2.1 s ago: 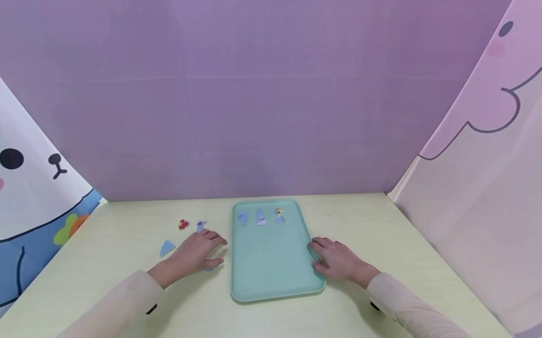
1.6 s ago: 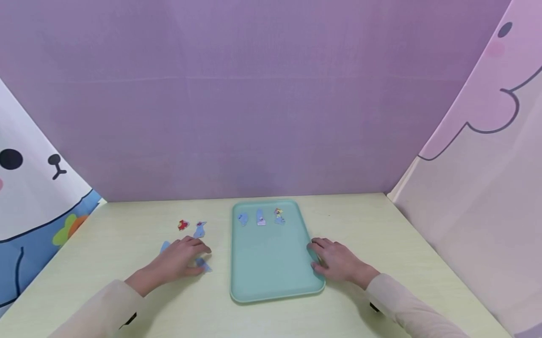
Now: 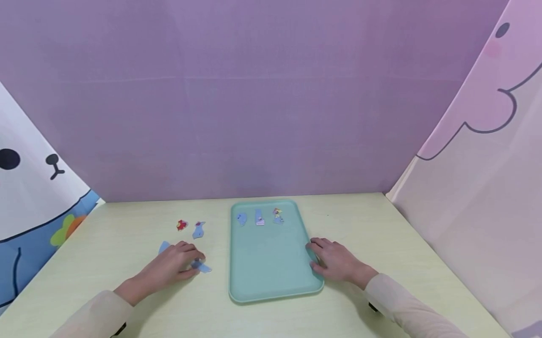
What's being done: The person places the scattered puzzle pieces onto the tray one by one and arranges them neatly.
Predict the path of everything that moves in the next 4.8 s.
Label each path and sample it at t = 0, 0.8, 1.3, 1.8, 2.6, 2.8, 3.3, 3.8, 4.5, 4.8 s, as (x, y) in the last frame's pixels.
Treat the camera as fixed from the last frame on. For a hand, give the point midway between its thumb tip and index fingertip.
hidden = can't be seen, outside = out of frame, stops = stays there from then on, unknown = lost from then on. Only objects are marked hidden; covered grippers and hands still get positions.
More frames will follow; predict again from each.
long narrow blue puzzle piece: (202, 267) (201, 268) (201, 267) (200, 264) (223, 247) (230, 243) (244, 238) stops
left hand: (199, 267) (197, 269) (197, 269) (195, 267) (220, 249) (227, 246) (240, 240) stops

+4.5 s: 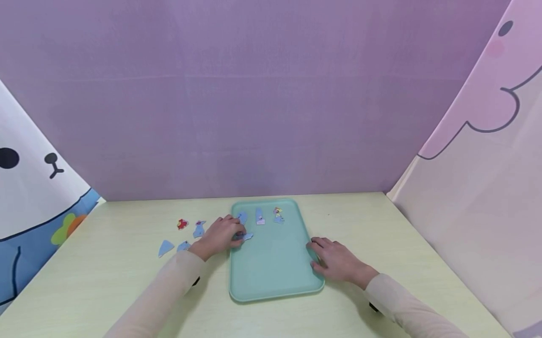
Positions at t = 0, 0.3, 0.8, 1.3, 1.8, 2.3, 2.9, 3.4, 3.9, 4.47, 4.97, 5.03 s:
left hand: (242, 239) (242, 240) (241, 239) (233, 233) (214, 231) (202, 229) (200, 229) (199, 230) (199, 231) (199, 232) (205, 231) (206, 231)

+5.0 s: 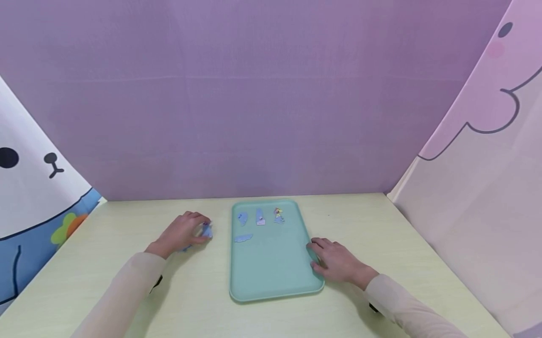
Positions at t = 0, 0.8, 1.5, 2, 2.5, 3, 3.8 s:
blue puzzle piece with red tip: (207, 230) (225, 235) (249, 242) (259, 241) stops
left hand: (206, 231) (224, 235) (248, 243) (259, 240) stops

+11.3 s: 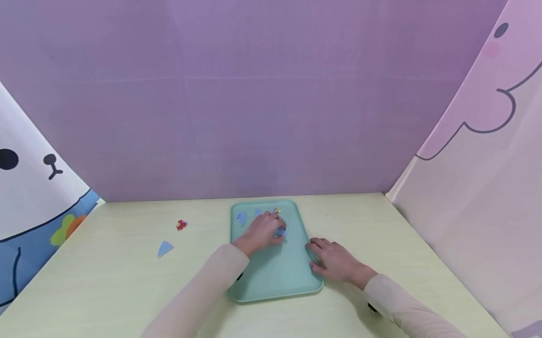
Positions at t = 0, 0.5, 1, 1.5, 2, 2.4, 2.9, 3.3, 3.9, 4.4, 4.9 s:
left hand: (282, 235) (282, 235) (283, 234) (283, 233) (278, 236) (264, 239) (239, 242) (215, 245) (182, 247) (167, 250) (163, 252)

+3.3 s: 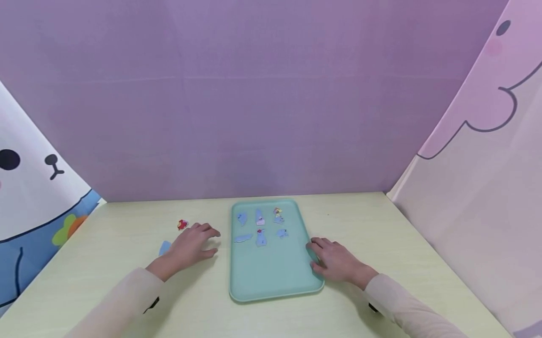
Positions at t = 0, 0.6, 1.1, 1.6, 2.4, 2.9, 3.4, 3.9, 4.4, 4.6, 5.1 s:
triangular blue puzzle piece: (164, 247) (164, 247) (164, 247) (165, 248) (165, 248) (166, 248) (172, 248) (189, 248) (209, 250) (217, 252) (234, 255)
left hand: (216, 245) (182, 247) (168, 250) (164, 251) (162, 252) (163, 251) (169, 250) (184, 251) (205, 253) (213, 255) (230, 258)

